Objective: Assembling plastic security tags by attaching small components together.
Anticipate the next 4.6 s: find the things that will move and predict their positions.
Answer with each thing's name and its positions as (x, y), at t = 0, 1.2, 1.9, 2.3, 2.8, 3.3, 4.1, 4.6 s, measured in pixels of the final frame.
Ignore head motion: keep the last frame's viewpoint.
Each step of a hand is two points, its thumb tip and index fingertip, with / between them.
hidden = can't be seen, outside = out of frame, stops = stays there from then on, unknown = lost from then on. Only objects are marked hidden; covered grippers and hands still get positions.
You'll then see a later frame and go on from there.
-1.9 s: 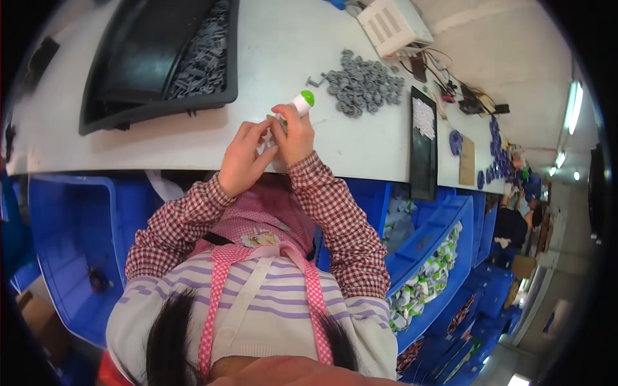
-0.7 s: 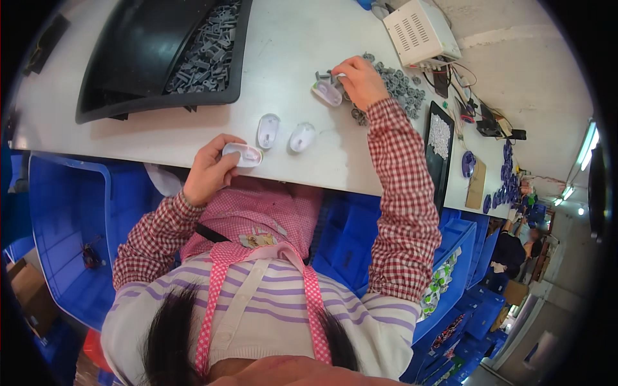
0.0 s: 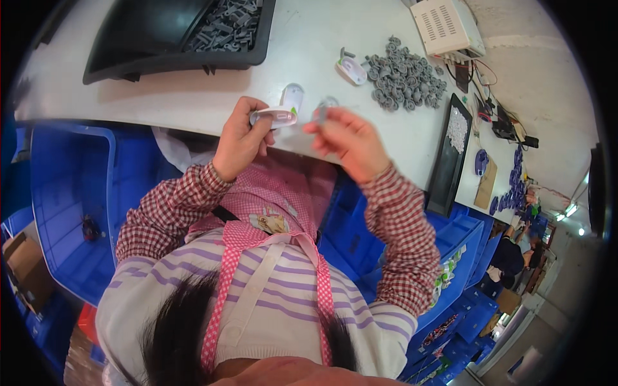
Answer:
white and green plastic shell: (274, 117) (275, 137) (277, 150) (275, 132) (261, 113) (260, 122) (256, 120) (246, 119)
gray plastic lever clip: (320, 116) (281, 160) (287, 154) hidden hidden hidden hidden hidden
round gray plastic wheel: hidden hidden hidden hidden (390, 101) (273, 130) (268, 131) (258, 130)
left hand: (266, 119)/(268, 113) (266, 142)/(272, 129) (268, 154)/(277, 146) (267, 126)/(277, 122) (259, 117)/(252, 104) (261, 132)/(255, 128) (258, 126)/(250, 130) (246, 122)/(239, 126)
right hand: (326, 127)/(318, 115) (284, 175)/(283, 164) (289, 160)/(301, 154) (367, 110)/(376, 94) (380, 97)/(388, 94) (287, 132)/(289, 129) (396, 149)/(402, 136) (448, 153)/(452, 147)

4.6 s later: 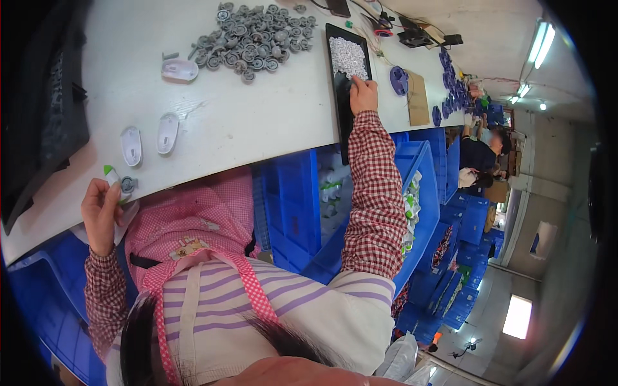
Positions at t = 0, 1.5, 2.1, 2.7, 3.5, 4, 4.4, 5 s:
white and green plastic shell: (114, 182) (129, 178) (138, 171) (247, 150) hidden hidden hidden hidden
white and green plastic shell: (131, 146) (131, 146) (131, 146) (131, 146) (133, 138) (116, 170) (120, 167) (132, 187)
gray plastic lever clip: (170, 56) (170, 56) (170, 56) (170, 56) (170, 56) (154, 116) (148, 190) (144, 198)
round gray plastic wheel: (128, 184) (140, 184) (188, 171) (255, 157) hidden hidden hidden hidden
left hand: (114, 186)/(113, 192) (130, 179)/(129, 184) (131, 186)/(128, 189) (134, 177)/(137, 160) (134, 140)/(124, 125) (114, 172)/(113, 164) (118, 174)/(114, 161) (130, 198)/(125, 183)
right hand: (351, 85)/(354, 76) (149, 184)/(148, 179) (147, 186)/(158, 181) (259, 173)/(268, 167) (217, 83)/(216, 75) (177, 57)/(183, 54) (157, 199)/(148, 186) (157, 213)/(154, 183)

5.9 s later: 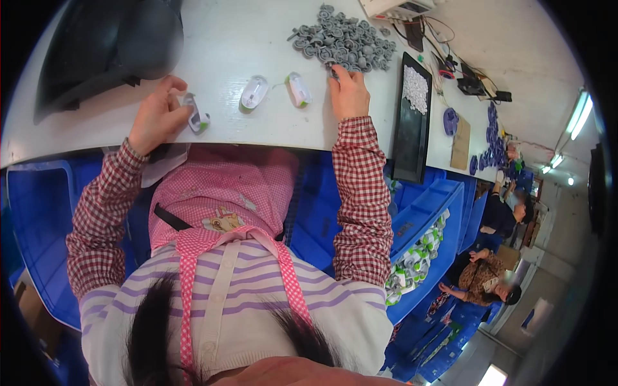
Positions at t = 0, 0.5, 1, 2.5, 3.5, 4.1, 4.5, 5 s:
white and green plastic shell: (194, 113) (181, 106) (187, 112) (188, 116) (189, 115) (215, 133) (442, 246) hidden
white and green plastic shell: (254, 93) (254, 93) (254, 93) (254, 93) (254, 93) (254, 93) (254, 93) (244, 70)
round gray plastic wheel: (333, 71) (275, 88) (206, 118) (201, 124) (204, 126) (228, 140) hidden hidden
left hand: (187, 109)/(186, 99) (188, 117)/(182, 106) (192, 120)/(187, 123) (190, 117)/(187, 124) (193, 122)/(187, 128) (204, 130)/(211, 128) (243, 76)/(262, 55) (242, 80)/(242, 70)
right hand: (333, 82)/(336, 69) (215, 122)/(213, 106) (215, 127)/(213, 114) (238, 128)/(237, 117) (212, 127)/(222, 124) (238, 149)/(242, 141) (438, 250)/(445, 248) (354, 103)/(355, 97)

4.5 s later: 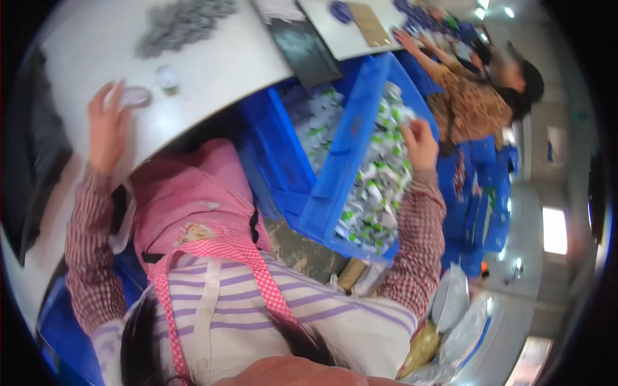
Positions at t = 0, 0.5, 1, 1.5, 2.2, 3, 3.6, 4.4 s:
white and green plastic shell: (135, 96) (120, 102) (115, 161) (108, 151) (112, 156) (119, 140) (121, 123) (123, 141)
gray plastic lever clip: hidden hidden (145, 50) (140, 75) (125, 152) (122, 143) hidden hidden
round gray plastic wheel: hidden hidden hidden hidden hidden (218, 33) (151, 128) (140, 140)
left hand: (125, 107)/(126, 82) (125, 110)/(121, 104) (111, 169)/(111, 160) (111, 157)/(106, 142) (113, 165)/(108, 150) (120, 154)/(114, 144) (132, 128)/(115, 120) (129, 149)/(125, 154)
right hand: (404, 129)/(412, 124) (221, 57)/(221, 51) (149, 43)/(148, 41) (143, 83)/(138, 79) (132, 161)/(127, 157) (217, 41)/(217, 31) (154, 132)/(157, 121) (148, 143)/(143, 135)

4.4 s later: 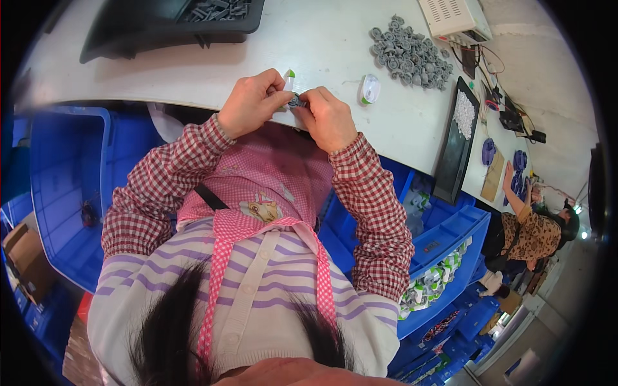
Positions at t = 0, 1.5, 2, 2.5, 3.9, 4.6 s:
white and green plastic shell: (289, 88) (288, 92) (290, 92) (298, 99) hidden hidden
white and green plastic shell: (370, 90) (370, 90) (370, 90) (370, 90) (276, 83) (289, 94)
round gray plastic wheel: (296, 100) (292, 105) (294, 110) (306, 111) hidden hidden
left hand: (289, 100)/(279, 98) (287, 93)/(279, 98) (290, 94)/(282, 96) (298, 94)/(295, 101) (272, 80)/(273, 72) (280, 98)/(284, 91)
right hand: (301, 110)/(303, 100) (306, 113)/(307, 109) (300, 107)/(308, 109) (311, 122)/(319, 114) (369, 89)/(373, 85) outside

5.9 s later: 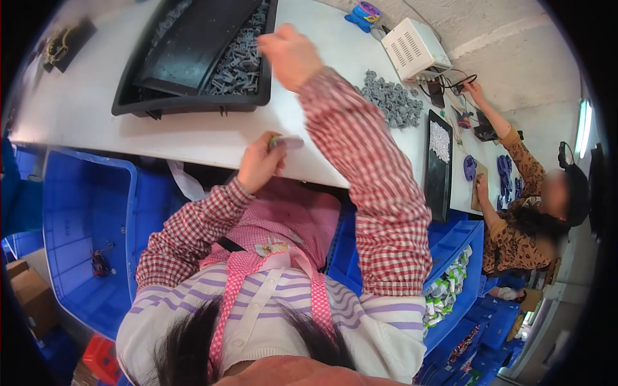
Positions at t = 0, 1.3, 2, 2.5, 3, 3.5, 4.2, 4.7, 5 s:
white and green plastic shell: (286, 142) (296, 167) (290, 149) (288, 143) (299, 143) (296, 144) (295, 144) (295, 145) (301, 146)
gray plastic lever clip: (259, 44) (306, 177) (292, 156) hidden hidden hidden hidden hidden hidden
round gray plastic wheel: hidden hidden (376, 121) (320, 147) (306, 152) (301, 152) (299, 153) (302, 153) (306, 154)
small white plastic pin: hidden hidden hidden hidden hidden hidden (436, 156) (429, 139) (312, 153)
left hand: (282, 149)/(284, 143) (290, 173)/(295, 162) (286, 146)/(284, 139) (291, 151)/(283, 139) (301, 154)/(293, 150) (294, 146)/(287, 152) (290, 148)/(283, 152) (293, 147)/(288, 152) (303, 145)/(298, 152)
right hand: (267, 49)/(262, 44) (299, 189)/(320, 166) (368, 125)/(377, 118) (319, 148)/(321, 134) (310, 161)/(313, 152) (408, 133)/(417, 124) (435, 164)/(436, 157) (432, 139)/(428, 138) (318, 156)/(318, 154)

